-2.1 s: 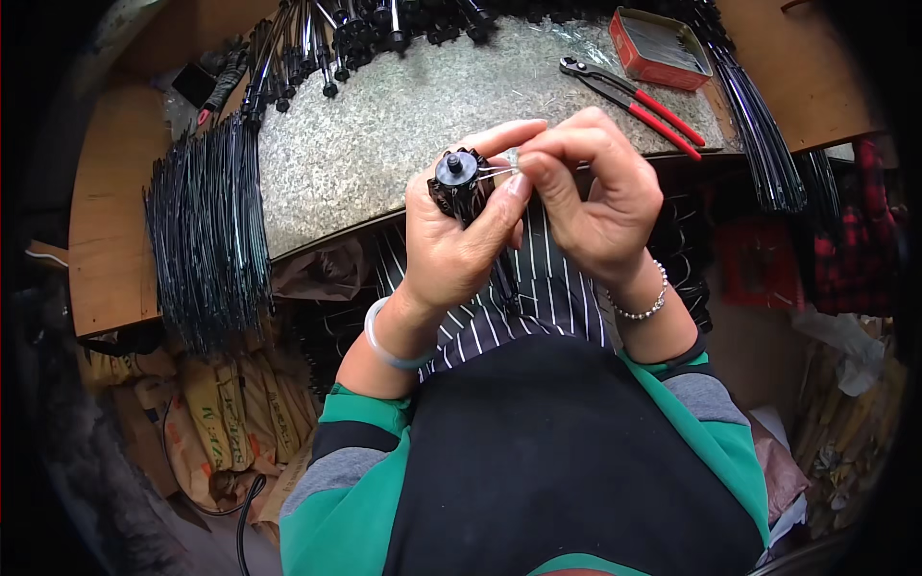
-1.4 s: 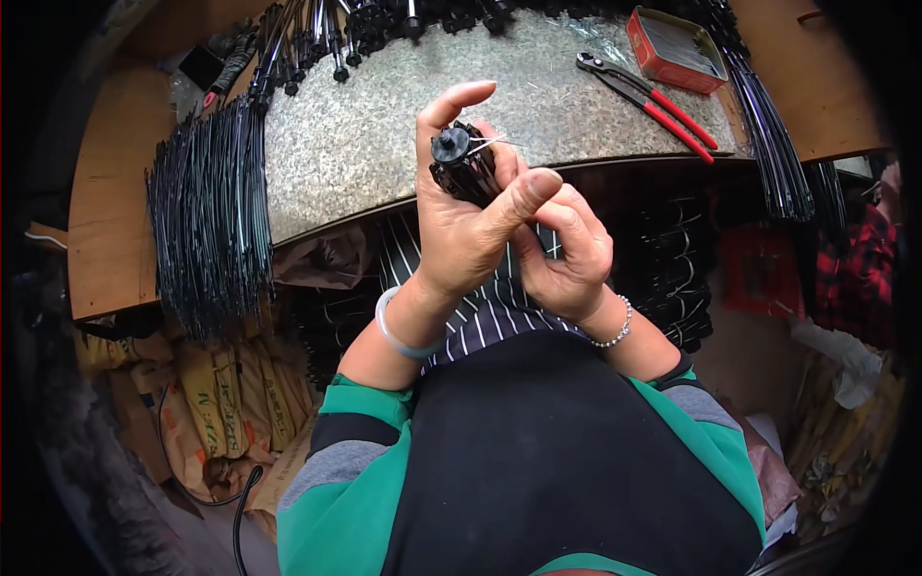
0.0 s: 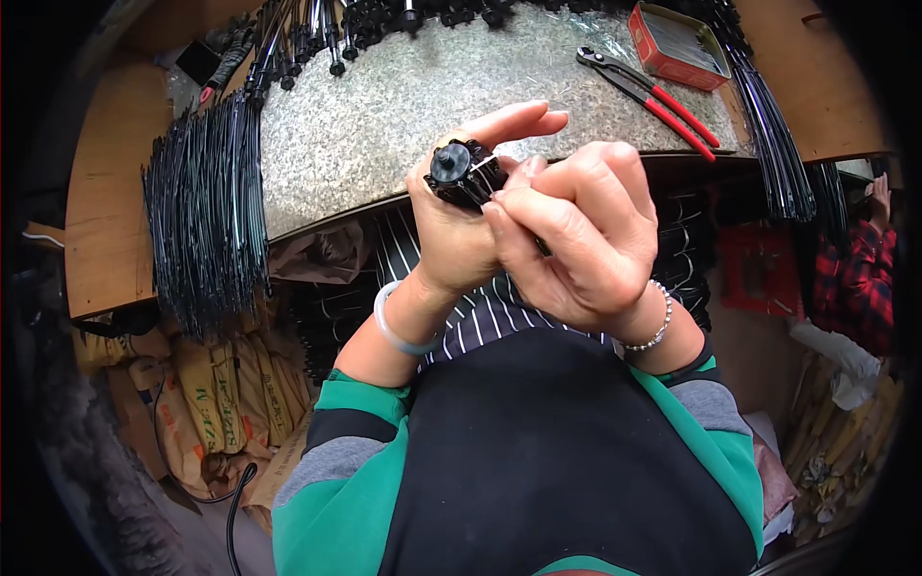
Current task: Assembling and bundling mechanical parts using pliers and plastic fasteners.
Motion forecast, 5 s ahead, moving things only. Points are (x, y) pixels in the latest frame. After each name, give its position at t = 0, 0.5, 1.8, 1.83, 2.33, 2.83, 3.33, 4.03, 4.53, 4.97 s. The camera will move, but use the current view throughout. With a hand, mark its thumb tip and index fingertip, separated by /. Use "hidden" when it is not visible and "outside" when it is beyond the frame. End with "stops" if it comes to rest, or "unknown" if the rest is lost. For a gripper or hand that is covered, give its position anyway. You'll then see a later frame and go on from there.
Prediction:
black umbrella frame with shaft and ribs: (478, 184) (473, 185) (419, 181) (419, 181) (415, 194) (417, 202) (410, 196) (428, 195) (450, 187) (435, 174)
red-handled pliers: (648, 95) (648, 95) (606, 122) (593, 124) (557, 182) (563, 251) (548, 229) (547, 200) (585, 182) (583, 169)
left hand: (537, 160)/(536, 109) (527, 161)/(529, 127) (464, 129)/(470, 89) (463, 126)/(469, 87) (462, 141)/(477, 102) (481, 171)/(497, 130) (476, 172)/(490, 136) (489, 166)/(501, 141) (491, 173)/(513, 122) (473, 153)/(491, 86)
right hand: (512, 189)/(524, 178) (519, 216)/(529, 207) (644, 172)/(646, 130) (641, 174)/(642, 133) (626, 256)/(650, 229) (625, 353)/(593, 298) (598, 301)/(580, 229) (602, 260)/(570, 180) (641, 225)/(658, 195) (626, 227)/(649, 216)

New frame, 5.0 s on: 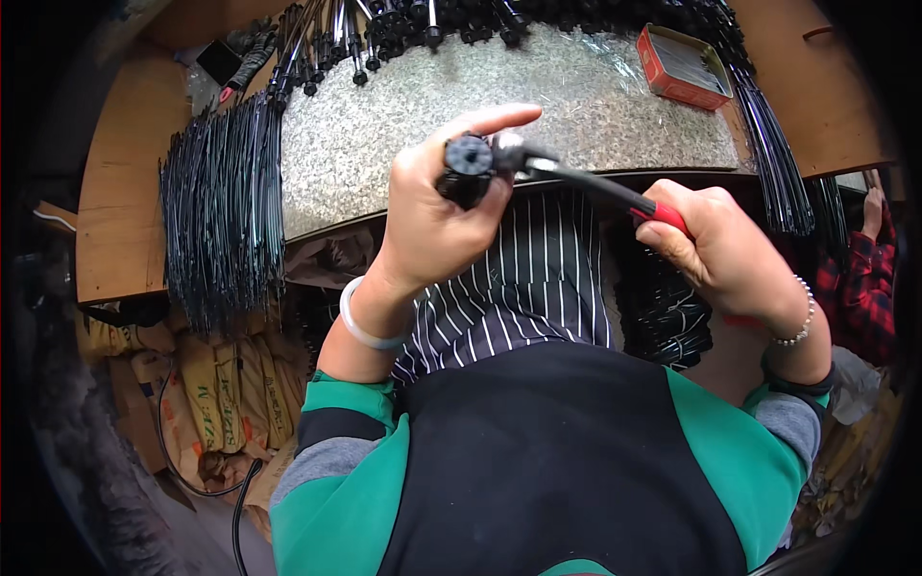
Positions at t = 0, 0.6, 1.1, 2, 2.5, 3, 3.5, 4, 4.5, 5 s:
black umbrella frame with shaft and ribs: (464, 184) (487, 168) (512, 14) (516, 9) (519, 8) (515, 9) (509, 3) outside (510, 4) (498, 6)
red-handled pliers: (598, 187) (652, 123) stops
left hand: (499, 167)/(519, 107) (338, 100)/(397, 52) (517, 50)/outside outside outside (523, 2)/outside outside outside outside outside
right hand: (635, 242)/(657, 232) (568, 204)/(594, 94) (481, 105)/(482, 15) (542, 35)/outside (530, 40)/(545, 12) (531, 48)/(548, 26) (551, 64)/(552, 48) (542, 62)/(549, 30) (531, 69)/(549, 30) (535, 67)/(543, 22)

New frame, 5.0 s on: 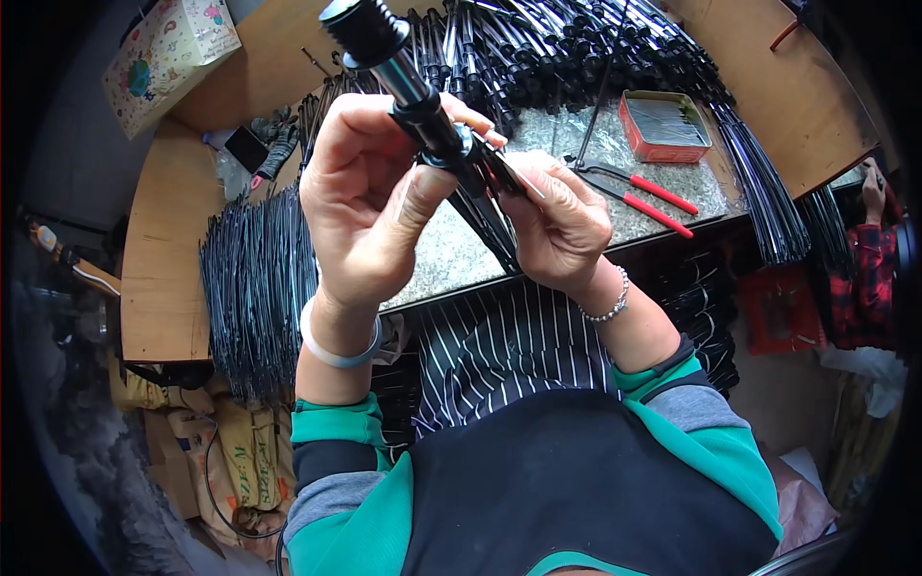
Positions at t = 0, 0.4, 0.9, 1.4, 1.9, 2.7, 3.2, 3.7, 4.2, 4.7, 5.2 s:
black umbrella frame with shaft and ribs: (461, 161) (469, 168) (454, 170) (450, 160) (449, 161) (438, 154) (453, 155) (462, 153) (466, 140) (514, 154) (508, 169)
left hand: (443, 167)/(434, 112) (456, 176)/(433, 112) (431, 175)/(435, 113) (433, 169)/(424, 103) (448, 174)/(396, 128) (435, 168)/(399, 121) (462, 163)/(407, 123) (469, 153)/(406, 117) (497, 132)/(429, 92) (291, 258)/(98, 214) (489, 163)/(412, 50)
right hand: (505, 190)/(501, 160) (500, 193)/(507, 166) (494, 197)/(502, 173) (487, 189)/(500, 163) (486, 189)/(494, 151) (484, 184)/(485, 140) (495, 189)/(502, 142) (498, 182)/(500, 130) (488, 182)/(512, 114) (520, 176)/(497, 122) (519, 194)/(479, 154)

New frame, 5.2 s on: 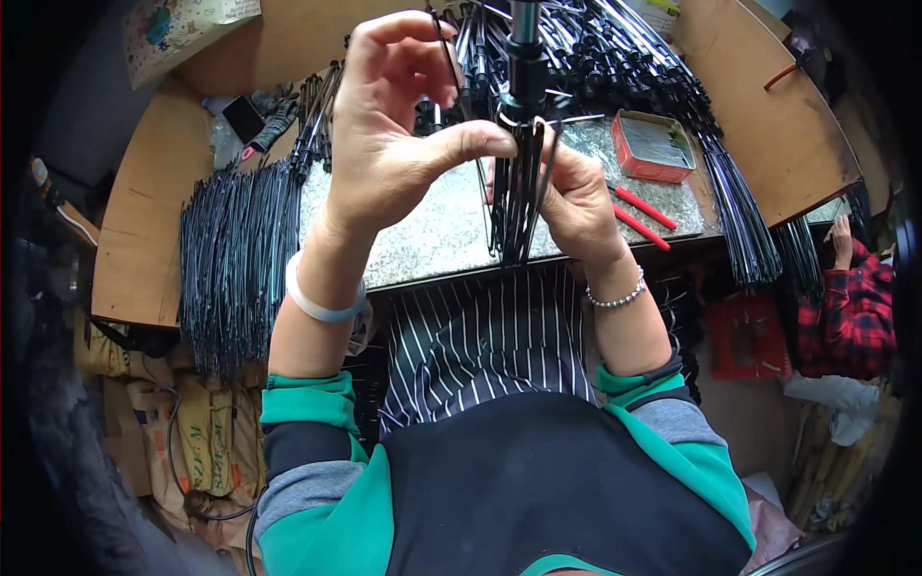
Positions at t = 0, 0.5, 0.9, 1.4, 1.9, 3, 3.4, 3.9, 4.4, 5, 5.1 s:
left hand: (506, 140)/(457, 31) (513, 160)/(521, 64) (525, 164)/(540, 86) (533, 170)/(538, 88) (538, 147)/(539, 83) (525, 145)/(540, 76) (517, 129)/(539, 59) (518, 127)/(545, 70) (527, 129)/(534, 68) (514, 125)/(535, 67) (512, 125)/(529, 67)
right hand: (523, 177)/(489, 139) (532, 181)/(506, 140) (510, 210)/(522, 178) (503, 207)/(516, 181) unknown

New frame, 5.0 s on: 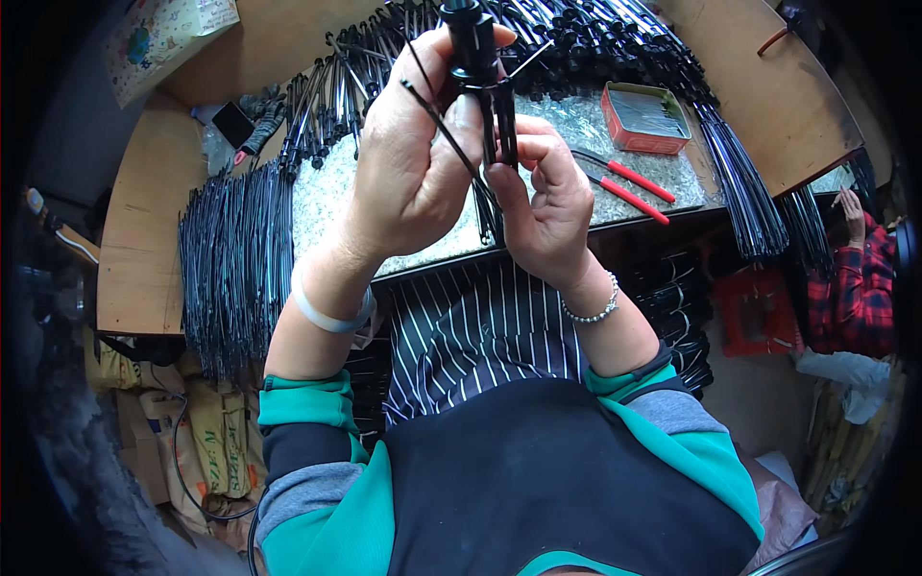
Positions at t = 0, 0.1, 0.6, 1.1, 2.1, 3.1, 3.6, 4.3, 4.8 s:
black umbrella frame with shaft and ribs: (487, 118) (483, 118) (478, 117) (478, 115) (456, 114) (444, 245) (441, 296) (394, 268) (406, 243)
red-handled pliers: (608, 176) (608, 176) (608, 176) (608, 176) (608, 176) (608, 176) (608, 176) (594, 168) (518, 247)
left hand: (471, 100)/(492, 39) (471, 101)/(488, 40) (483, 109)/(467, 15) (491, 95)/(476, 16) (494, 104)/(446, 25) (466, 231)/(429, 185) (493, 289)/(506, 265) (430, 232)/(442, 205) (432, 214)/(438, 188)
right hand: (482, 169)/(496, 149) (480, 170)/(495, 150) (475, 165)/(496, 147) (487, 168)/(507, 138) (479, 176)/(495, 154) (503, 244)/(526, 215) (500, 333)/(526, 270) (620, 187)/(632, 178) (572, 285)/(547, 242)

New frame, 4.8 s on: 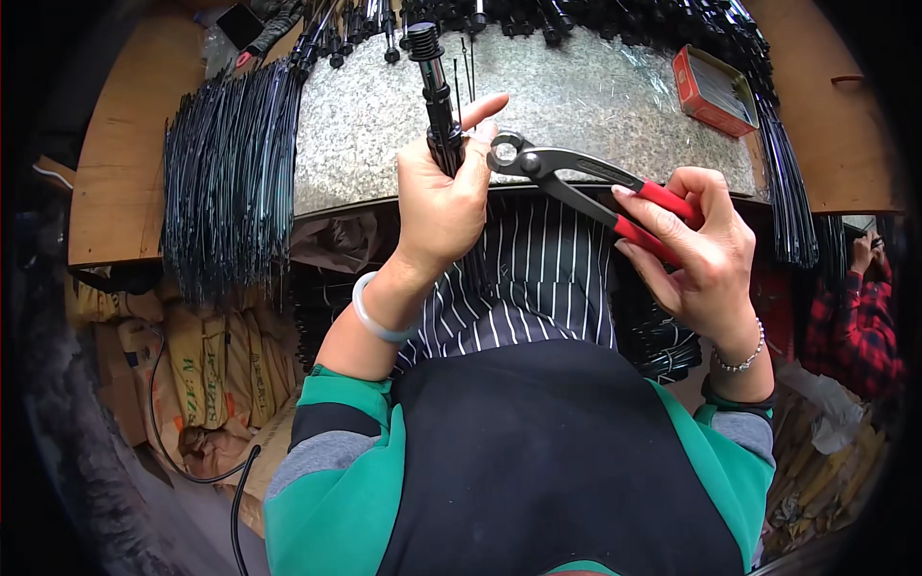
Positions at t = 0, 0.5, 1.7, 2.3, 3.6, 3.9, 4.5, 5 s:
black umbrella frame with shaft and ribs: (449, 158) (453, 177) (460, 189) (427, 202) (782, 160) hidden hidden hidden
red-handled pliers: (598, 190) (568, 234) (551, 219) (605, 136) (659, 144) (643, 134) (686, 129) (686, 131)
bunch of thin black umbrella ribs: hidden hidden hidden hidden hidden hidden (237, 145) (213, 120)
left hand: (492, 129)/(499, 101) (504, 153)/(519, 118) (507, 181)/(525, 145) (458, 135)/(482, 83) (483, 169)/(486, 128) (232, 119)/(217, 116) (239, 134)/(224, 129) (218, 99)/(204, 105)
right hand: (638, 247)/(631, 194) (617, 304)/(621, 280) (595, 270)/(567, 209) (633, 179)/(642, 152) (780, 204)/(788, 186) (685, 171)/(696, 143) (711, 164)/(718, 143) (703, 155)/(720, 130)

